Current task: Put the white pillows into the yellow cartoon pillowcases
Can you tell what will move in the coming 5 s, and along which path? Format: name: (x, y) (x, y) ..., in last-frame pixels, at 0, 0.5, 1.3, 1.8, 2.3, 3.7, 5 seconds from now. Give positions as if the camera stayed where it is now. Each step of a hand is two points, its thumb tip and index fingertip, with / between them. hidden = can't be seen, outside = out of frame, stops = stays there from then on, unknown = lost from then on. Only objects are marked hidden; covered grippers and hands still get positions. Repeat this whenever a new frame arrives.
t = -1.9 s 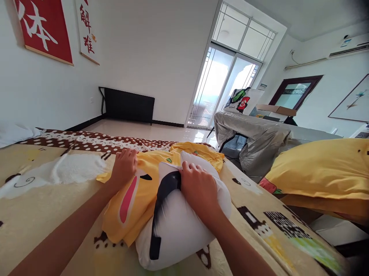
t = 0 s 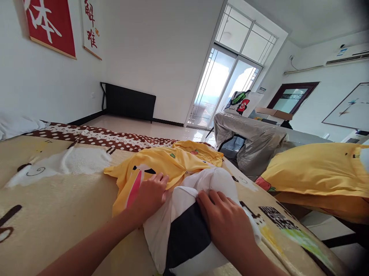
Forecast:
white pillow: (197, 222) (183, 205) (189, 222) (193, 213) (195, 199) (224, 215) (213, 192)
yellow cartoon pillowcase: (150, 172) (141, 171) (147, 174) (154, 174) (163, 166) (168, 175) (182, 163)
left hand: (163, 187)/(166, 187) (162, 162)/(159, 166) (181, 166)/(178, 169) (184, 176)/(187, 173) (167, 178)/(169, 174) (198, 189)/(200, 188) (177, 201)/(181, 196)
right hand: (202, 200)/(199, 199) (175, 176)/(177, 177) (181, 205)/(179, 205) (191, 181)/(190, 183) (199, 161)/(199, 165) (221, 203)/(215, 195) (208, 173)/(214, 164)

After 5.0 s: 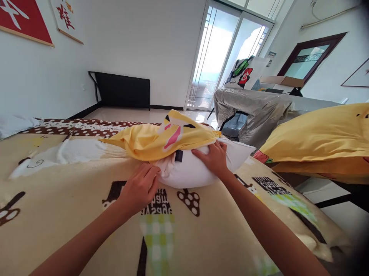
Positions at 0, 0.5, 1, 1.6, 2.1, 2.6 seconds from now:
white pillow: (196, 166) (201, 168) (196, 173) (194, 162) (195, 142) (154, 171)
yellow cartoon pillowcase: (161, 140) (161, 140) (158, 146) (149, 144) (103, 101) (46, 141)
left hand: (157, 176)/(162, 172) (170, 160)/(172, 150) (160, 166)/(165, 156) (148, 165)/(146, 157) (149, 92)/(156, 94) (158, 111)/(159, 109)
right hand: (193, 149)/(201, 139) (202, 155)/(208, 149) (197, 172)/(201, 167) (160, 186)/(160, 169) (165, 120)/(183, 99) (154, 165)/(159, 135)

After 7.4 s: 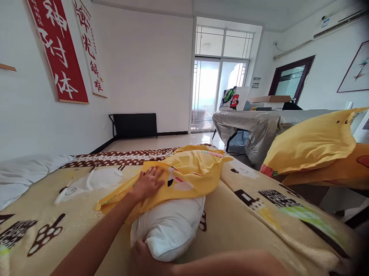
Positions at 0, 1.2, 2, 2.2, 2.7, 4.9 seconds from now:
white pillow: (168, 224) (132, 178) (148, 176) (146, 179) (151, 192) (137, 169)
yellow cartoon pillowcase: (170, 180) (159, 151) (153, 158) (154, 160) (155, 156) (139, 145)
left hand: (164, 182)/(162, 173) (119, 173)/(119, 174) (141, 176)/(142, 176) (139, 172)/(140, 174) (140, 170)/(136, 176) (116, 165)/(113, 166)
right hand: (128, 271)/(136, 266) (130, 185)/(135, 173) (139, 184)/(141, 187) (131, 188)/(141, 190) (150, 186)/(151, 188) (138, 183)/(139, 163)

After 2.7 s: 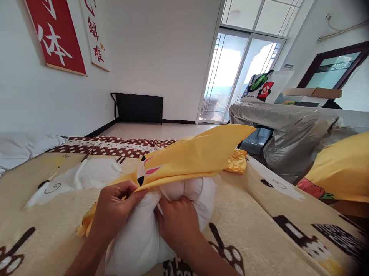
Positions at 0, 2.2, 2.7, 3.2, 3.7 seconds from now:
white pillow: (161, 219) (143, 188) (172, 188) (158, 191) (130, 168)
yellow cartoon pillowcase: (173, 163) (149, 142) (139, 171) (141, 167) (133, 162)
left hand: (147, 189)/(140, 198) (101, 186)/(94, 185) (134, 215)/(130, 246) (124, 206)/(127, 219) (60, 170)/(52, 175)
right hand: (160, 208)/(162, 212) (143, 216)/(147, 180) (133, 228)/(132, 200) (157, 192)/(158, 173) (174, 176)/(178, 182)

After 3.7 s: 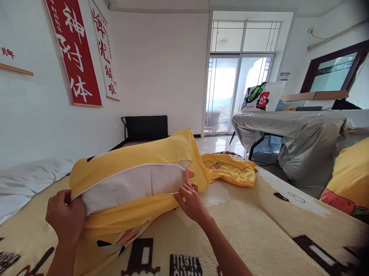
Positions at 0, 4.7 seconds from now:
white pillow: (135, 186) outside
yellow cartoon pillowcase: (138, 180) (149, 216)
right hand: (175, 192)/(179, 199) (250, 151)/(258, 164)

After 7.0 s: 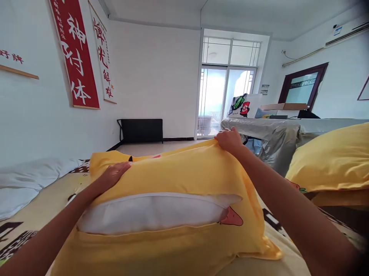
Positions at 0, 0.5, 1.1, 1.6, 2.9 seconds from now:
white pillow: (156, 213) (149, 195) (155, 204) (158, 213) (154, 229)
left hand: (128, 162)/(134, 161) (137, 176)/(135, 169) (134, 183)/(141, 170) (128, 194)/(137, 190) (100, 210)/(107, 204)
right hand: (216, 138)/(217, 142) (171, 186)/(167, 170) (172, 180)/(165, 176) (169, 185)/(161, 174) (210, 199)/(201, 193)

